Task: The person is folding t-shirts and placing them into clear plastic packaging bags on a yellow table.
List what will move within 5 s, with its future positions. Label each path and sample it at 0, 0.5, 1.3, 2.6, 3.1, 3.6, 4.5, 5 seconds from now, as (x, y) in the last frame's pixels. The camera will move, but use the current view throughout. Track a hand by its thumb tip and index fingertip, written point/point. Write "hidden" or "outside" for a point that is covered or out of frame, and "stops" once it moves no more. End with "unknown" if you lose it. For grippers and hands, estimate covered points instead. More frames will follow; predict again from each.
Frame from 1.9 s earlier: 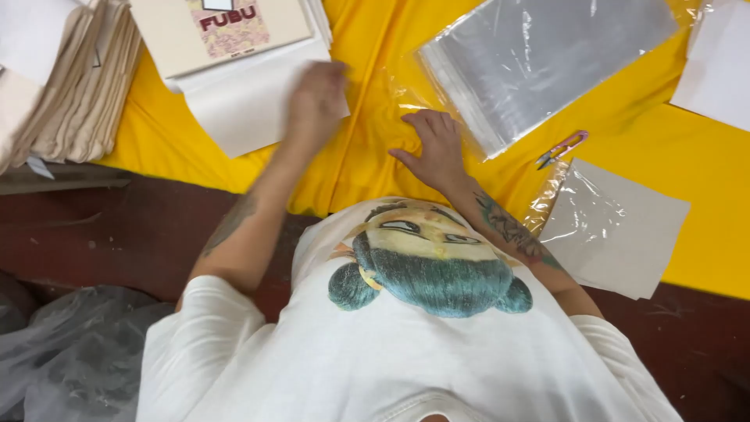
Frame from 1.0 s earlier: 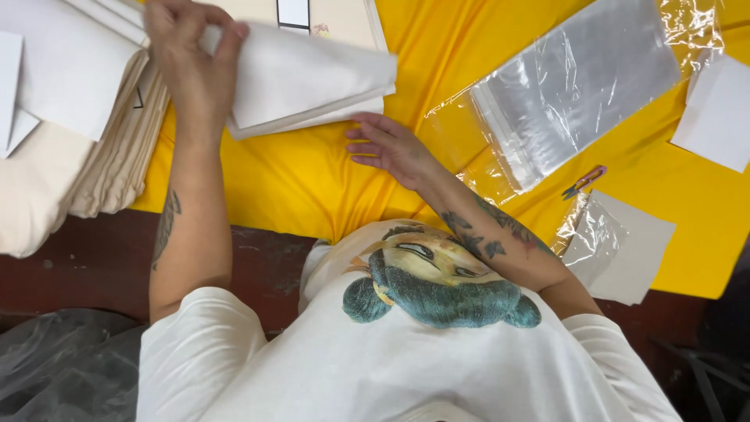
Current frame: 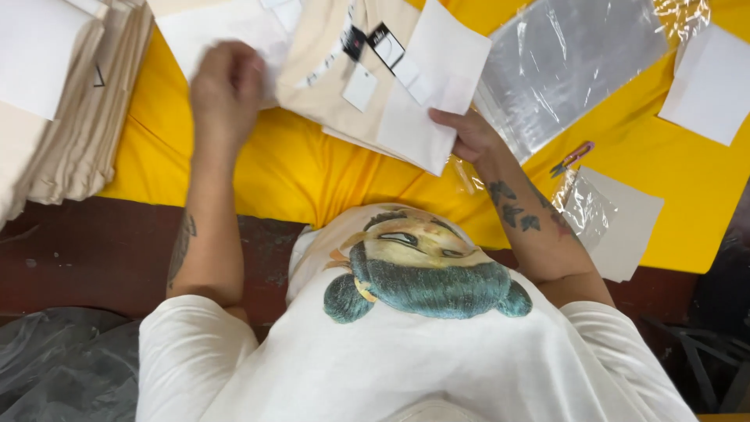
folded cream t-shirt with white paper insert and tags: (381, 82) (409, 167) (398, 166) (416, 157) (439, 141) (445, 126) (452, 148) (456, 155)
clear plastic packaging bag: (560, 73) (560, 73) (529, 97) (532, 89) (531, 94) (521, 85) (480, 89) (463, 100)
left hand: (253, 62)/(252, 57) (421, 122)/(417, 107) (415, 120)/(415, 104) (470, 116)/(476, 98) (458, 79)/(473, 53) (443, 53)/(446, 29) (406, 109)/(422, 79) (412, 132)/(415, 128)
right hand: (431, 116)/(418, 92) (452, 175)/(433, 149) (454, 174)/(458, 152) (514, 120)/(500, 102) (498, 141)/(492, 115) (517, 135)/(523, 113) (510, 137)/(508, 132) (516, 141)/(516, 130)

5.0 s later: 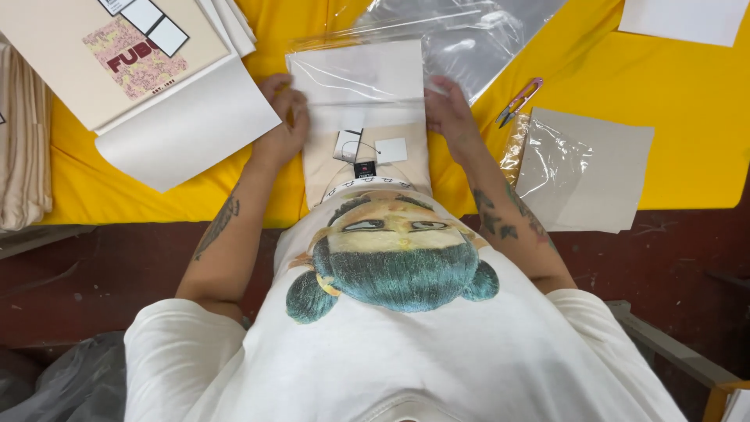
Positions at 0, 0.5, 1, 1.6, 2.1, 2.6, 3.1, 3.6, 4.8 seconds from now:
folded cream t-shirt with white paper insert and tags: (363, 123) (361, 120) (360, 122) (357, 127) (359, 124) (359, 123) (360, 128) (354, 138) (353, 135)
clear plastic packaging bag: (381, 64) (357, 81) (356, 84) (348, 91) (357, 85) (357, 86) (359, 91) (348, 103) (350, 87)
left hand: (297, 107)/(301, 102) (275, 62)/(287, 65) (281, 91)/(281, 99) (285, 127)/(291, 133) (281, 17)/(305, 39) (253, 9)/(300, 47) (263, 21)/(295, 60) (323, 52)/(326, 42) (278, 18)/(336, 55)
right hand: (427, 94)/(433, 83) (394, 62)/(401, 49) (397, 80)/(396, 63) (393, 86)/(392, 62) (402, 89)/(404, 63) (390, 118)/(395, 89) (395, 125)/(397, 92) (380, 141)/(376, 88) (396, 56)/(398, 50)

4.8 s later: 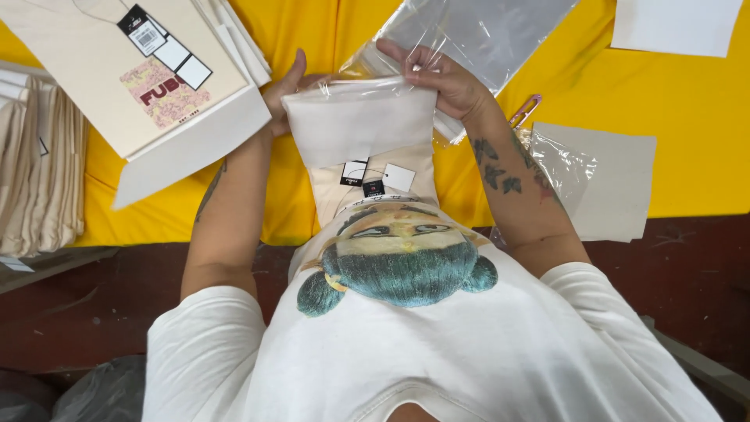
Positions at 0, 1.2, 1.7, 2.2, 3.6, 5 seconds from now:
folded cream t-shirt with white paper insert and tags: (367, 152) (370, 140) (374, 134) (390, 101) (388, 94) (381, 101)
clear plastic packaging bag: (363, 108) (364, 103) (372, 105) (392, 84) (398, 60) (388, 79)
left hand: (298, 50)/(349, 80) (307, 130)/(303, 145) (311, 139)/(312, 147) (343, 127)/(341, 122) (403, 140)/(387, 118) (369, 171)/(372, 166)
right hand: (406, 78)/(408, 73) (400, 105)/(403, 94) (405, 143)/(412, 122) (418, 129)/(423, 102) (430, 76)/(433, 78) (389, 99)/(389, 101)

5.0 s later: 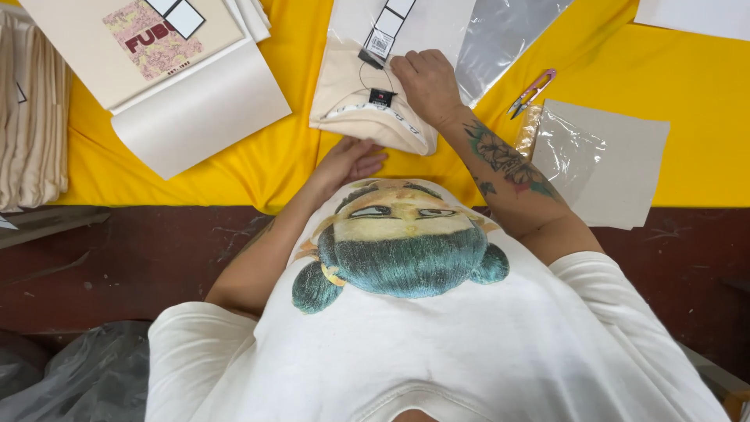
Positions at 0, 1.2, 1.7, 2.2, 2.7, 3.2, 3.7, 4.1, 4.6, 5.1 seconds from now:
folded cream t-shirt with white paper insert and tags: (387, 64) (437, 10) outside outside (415, 17) (403, 8) (399, 10) (400, 15) (416, 35) (424, 122)
clear plastic packaging bag: (396, 41) (427, 23) (438, 11) outside (406, 48) (390, 37) (389, 36) (390, 41) (402, 54) (407, 119)
left hand: (371, 141)/(373, 136) (389, 38)/(402, 45) (402, 51)/(396, 55) outside (411, 87)/(440, 69) (423, 72)/(436, 64) (417, 84)/(429, 78) (429, 95)/(432, 93) (329, 83)/(328, 59) (365, 69)/(366, 56)
right hand: (395, 63)/(395, 65) (350, 134)/(353, 98) (394, 80)/(377, 58) (388, 120)/(386, 120) (439, 105)/(459, 87) (448, 70)/(442, 70) (439, 67)/(437, 74) (444, 65)/(447, 67) (381, 74)/(393, 49) (385, 81)/(405, 45)

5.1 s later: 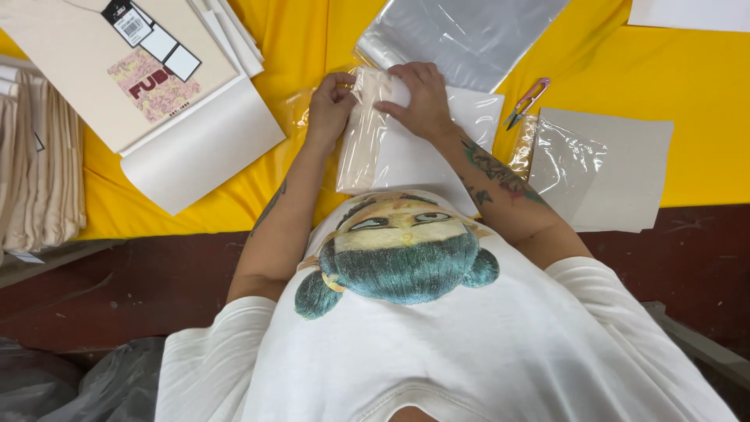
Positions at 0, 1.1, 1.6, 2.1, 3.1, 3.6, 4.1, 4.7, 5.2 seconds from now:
folded cream t-shirt with white paper insert and tags: (416, 143) (411, 152) (413, 148) (414, 124) (417, 69) (424, 81) (429, 79) (432, 55) (428, 62)
clear plastic packaging bag: (398, 141) (390, 148) (393, 143) (417, 75) (403, 94) (397, 108) (400, 106) (429, 91) (425, 96)
left hand: (354, 96)/(354, 83) (355, 94)/(362, 97) (330, 133)/(334, 135) (364, 132)/(366, 116) (367, 136)/(363, 137) (309, 236)/(301, 243) (293, 229)/(297, 206) (474, 94)/(495, 75) (451, 122)/(475, 109)
right hand: (374, 106)/(391, 70) (372, 108)/(376, 102) (479, 131)/(505, 125) unknown

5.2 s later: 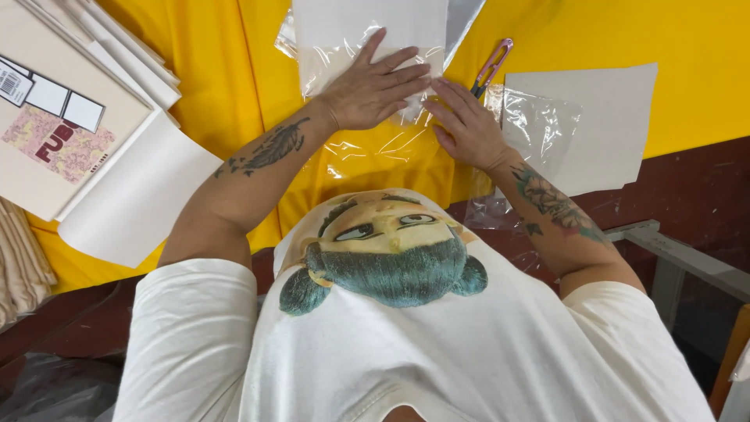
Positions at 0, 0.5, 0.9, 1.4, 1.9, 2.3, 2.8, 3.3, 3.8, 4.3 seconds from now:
folded cream t-shirt with white paper insert and tags: (369, 35) (368, 41) (372, 47) (373, 57) (375, 56) (373, 57) (375, 60) (368, 56) (367, 48) (366, 38)
clear plastic packaging bag: (373, 76) (371, 80) (374, 86) (377, 91) (376, 77) (374, 82) (376, 84) (368, 62) (367, 52) (369, 43)
left hand: (406, 105)/(430, 85) (406, 93)/(418, 85) (414, 104)/(420, 94) (323, 147)/(334, 128) (308, 112)/(318, 104) (319, 121)/(320, 110) (317, 134)/(325, 124) (301, 91)/(309, 97) (310, 85)/(306, 80) (310, 61)/(315, 66)
right hand: (433, 119)/(426, 102) (421, 125)/(436, 90) (464, 116)/(449, 98) (443, 113)/(444, 112) (439, 118)/(436, 112) (434, 126)/(434, 124) (434, 124)/(425, 120) (450, 80)/(442, 89) (452, 66)/(444, 69) (457, 56)/(445, 61)

